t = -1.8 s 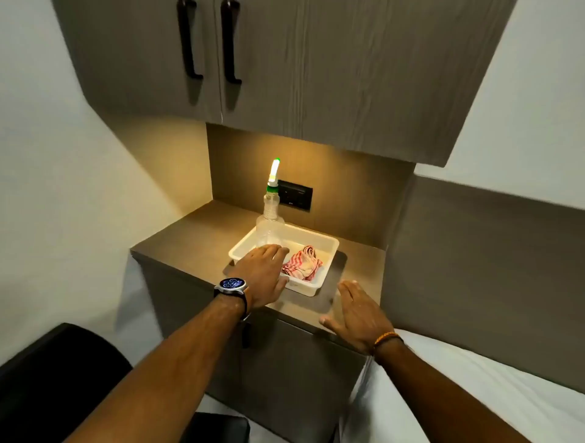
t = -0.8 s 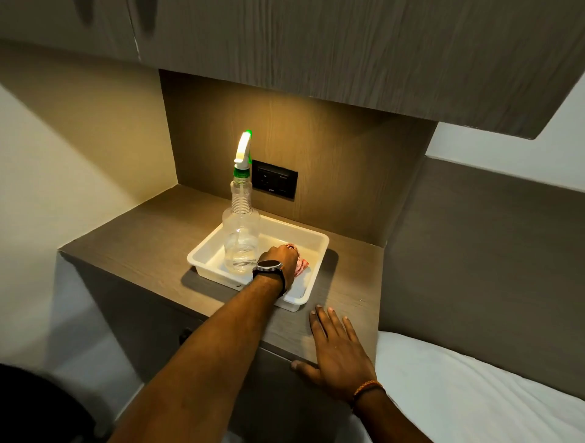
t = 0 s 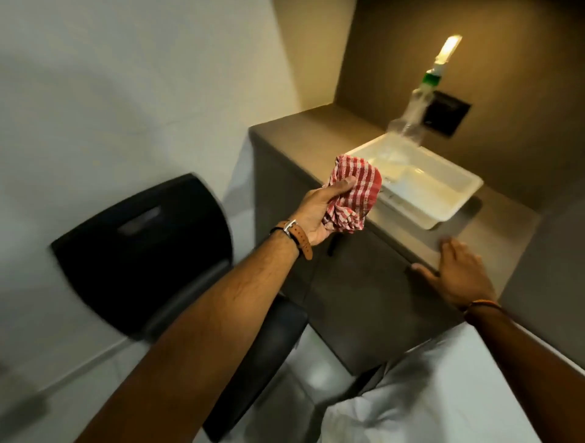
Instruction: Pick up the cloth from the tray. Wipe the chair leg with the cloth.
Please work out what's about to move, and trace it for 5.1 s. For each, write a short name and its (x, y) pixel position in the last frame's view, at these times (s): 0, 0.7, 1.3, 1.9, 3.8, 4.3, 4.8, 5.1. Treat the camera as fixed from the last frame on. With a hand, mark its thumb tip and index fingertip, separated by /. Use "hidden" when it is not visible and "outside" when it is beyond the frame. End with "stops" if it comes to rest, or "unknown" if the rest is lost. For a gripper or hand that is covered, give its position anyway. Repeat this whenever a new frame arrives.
red and white checkered cloth: (353, 194) (133, 411) (204, 441) (214, 436) (221, 431) (214, 435) (215, 432) (209, 433)
left hand: (354, 185)/(361, 185) (133, 409)/(134, 409) outside/(200, 431) (220, 440)/(208, 426) (224, 420)/(225, 412) (211, 427)/(216, 420) (213, 429)/(222, 424) (205, 432)/(216, 432)
right hand: (414, 262)/(445, 245) (200, 397)/(188, 381) (188, 401)/(177, 385) stops

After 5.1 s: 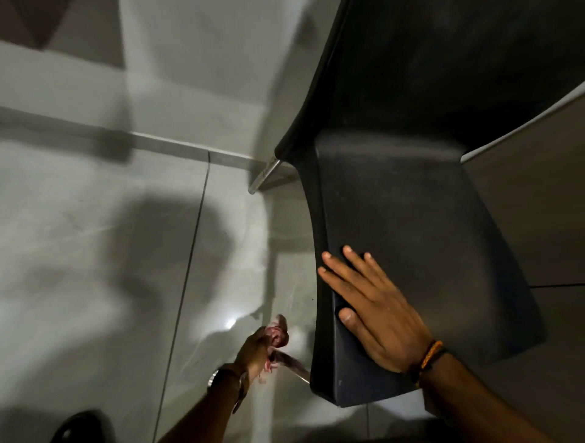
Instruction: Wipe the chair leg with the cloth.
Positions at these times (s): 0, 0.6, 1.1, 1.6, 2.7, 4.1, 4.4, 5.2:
red and white checkered cloth: (277, 340) (250, 163) (262, 165) (279, 152) (266, 169) (274, 160) (265, 171) (264, 171)
left hand: (275, 335)/(282, 344) (244, 158)/(247, 150) (259, 155)/(272, 155) (272, 147)/(278, 145) (265, 165)/(270, 178) (276, 150)/(282, 158) (261, 172)/(265, 179) (263, 174)/(268, 178)
right hand: (337, 305)/(320, 267) (304, 197)/(288, 195) (308, 184)/(288, 194) (304, 188)/(284, 195) (307, 188)/(286, 201) (310, 183)/(290, 193) stops

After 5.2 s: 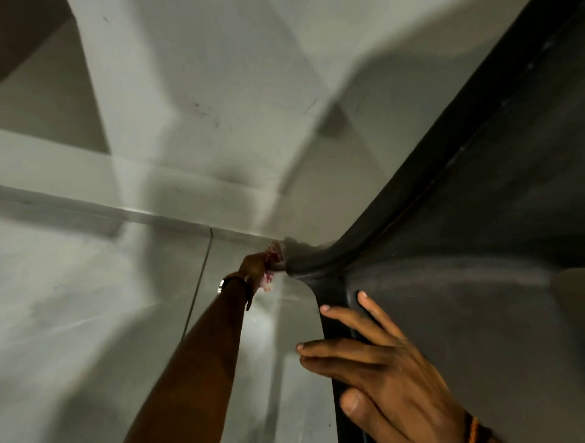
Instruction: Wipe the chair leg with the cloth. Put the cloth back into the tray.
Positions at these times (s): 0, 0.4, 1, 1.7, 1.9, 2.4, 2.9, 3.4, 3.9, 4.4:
red and white checkered cloth: (272, 261) (290, 259) (268, 262) (267, 260) (267, 262) (255, 264) hidden hidden hidden hidden
left hand: (271, 265)/(276, 271) (284, 253)/(295, 264) (267, 260)/(272, 273) (265, 276)/(272, 277) (267, 267)/(274, 275) (247, 259)/(275, 256) unknown
right hand: (338, 370)/(301, 357) (336, 369)/(302, 355) (340, 370)/(305, 352) (339, 371)/(307, 350) (334, 372)/(308, 351) (329, 365)/(307, 344) unknown

